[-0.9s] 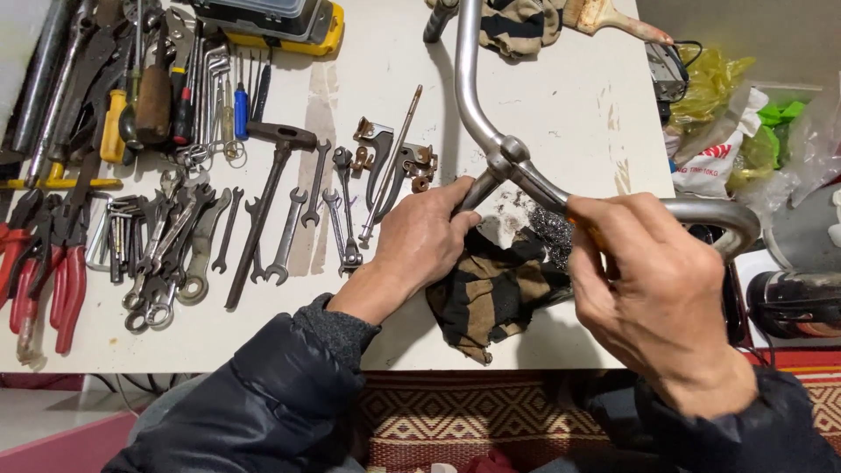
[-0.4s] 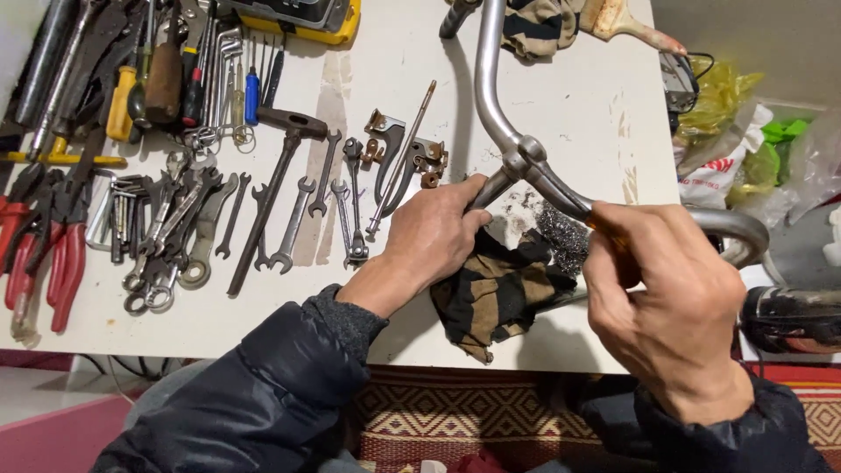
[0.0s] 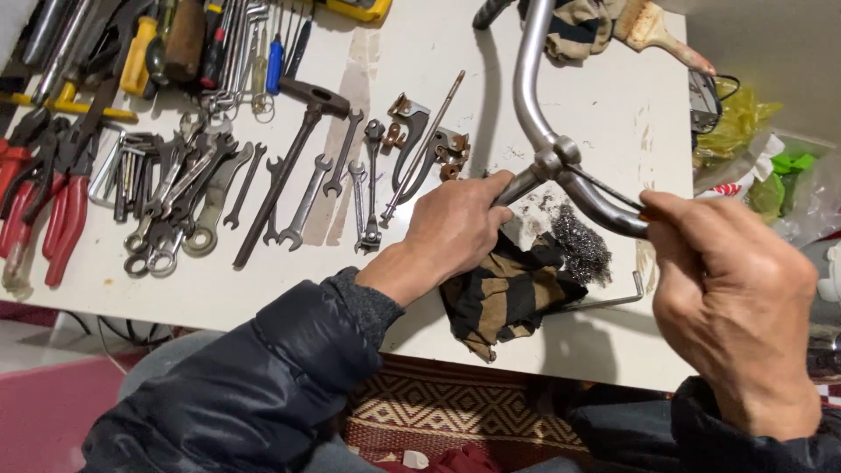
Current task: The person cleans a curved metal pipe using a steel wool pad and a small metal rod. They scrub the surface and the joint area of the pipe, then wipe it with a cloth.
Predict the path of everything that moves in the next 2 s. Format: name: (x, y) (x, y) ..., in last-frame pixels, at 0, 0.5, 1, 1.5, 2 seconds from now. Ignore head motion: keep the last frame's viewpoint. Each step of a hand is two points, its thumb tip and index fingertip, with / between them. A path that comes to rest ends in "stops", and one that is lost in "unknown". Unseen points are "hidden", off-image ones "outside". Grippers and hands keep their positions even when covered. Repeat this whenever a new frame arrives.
small metal rod with amber handle: (627, 201) (646, 250) (567, 215) stops
right hand: (661, 220)/(646, 196) (640, 244)/(642, 223) (582, 241)/(573, 220) (586, 245)/(573, 230) (587, 245)/(563, 232)

